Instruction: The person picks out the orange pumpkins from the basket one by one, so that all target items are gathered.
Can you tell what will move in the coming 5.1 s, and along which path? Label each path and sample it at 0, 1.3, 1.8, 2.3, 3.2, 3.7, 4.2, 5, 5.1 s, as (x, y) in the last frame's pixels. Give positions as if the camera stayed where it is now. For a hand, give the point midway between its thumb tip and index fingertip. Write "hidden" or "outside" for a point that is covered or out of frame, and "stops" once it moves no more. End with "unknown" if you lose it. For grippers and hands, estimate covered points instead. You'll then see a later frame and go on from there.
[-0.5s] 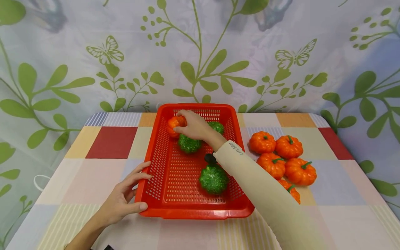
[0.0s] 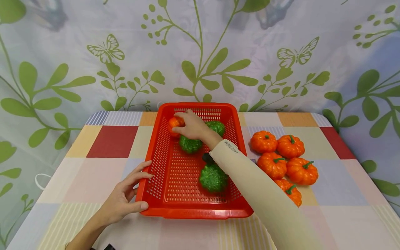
orange toy pumpkin: (177, 126) (179, 129) (182, 126) (190, 130) (213, 147) (228, 154) (252, 162) (274, 187) (277, 189)
right hand: (175, 122) (178, 125) (184, 123) (193, 127) (213, 143) (228, 152) (254, 154) (282, 183) (286, 185)

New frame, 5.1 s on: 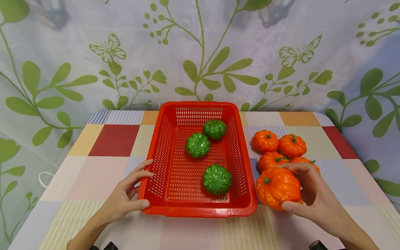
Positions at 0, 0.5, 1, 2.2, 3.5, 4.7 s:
orange toy pumpkin: (279, 189) (298, 196) (306, 201) (330, 201) (319, 202) (318, 201)
right hand: (288, 185) (307, 195) (317, 202) (335, 200) (326, 205) (325, 205)

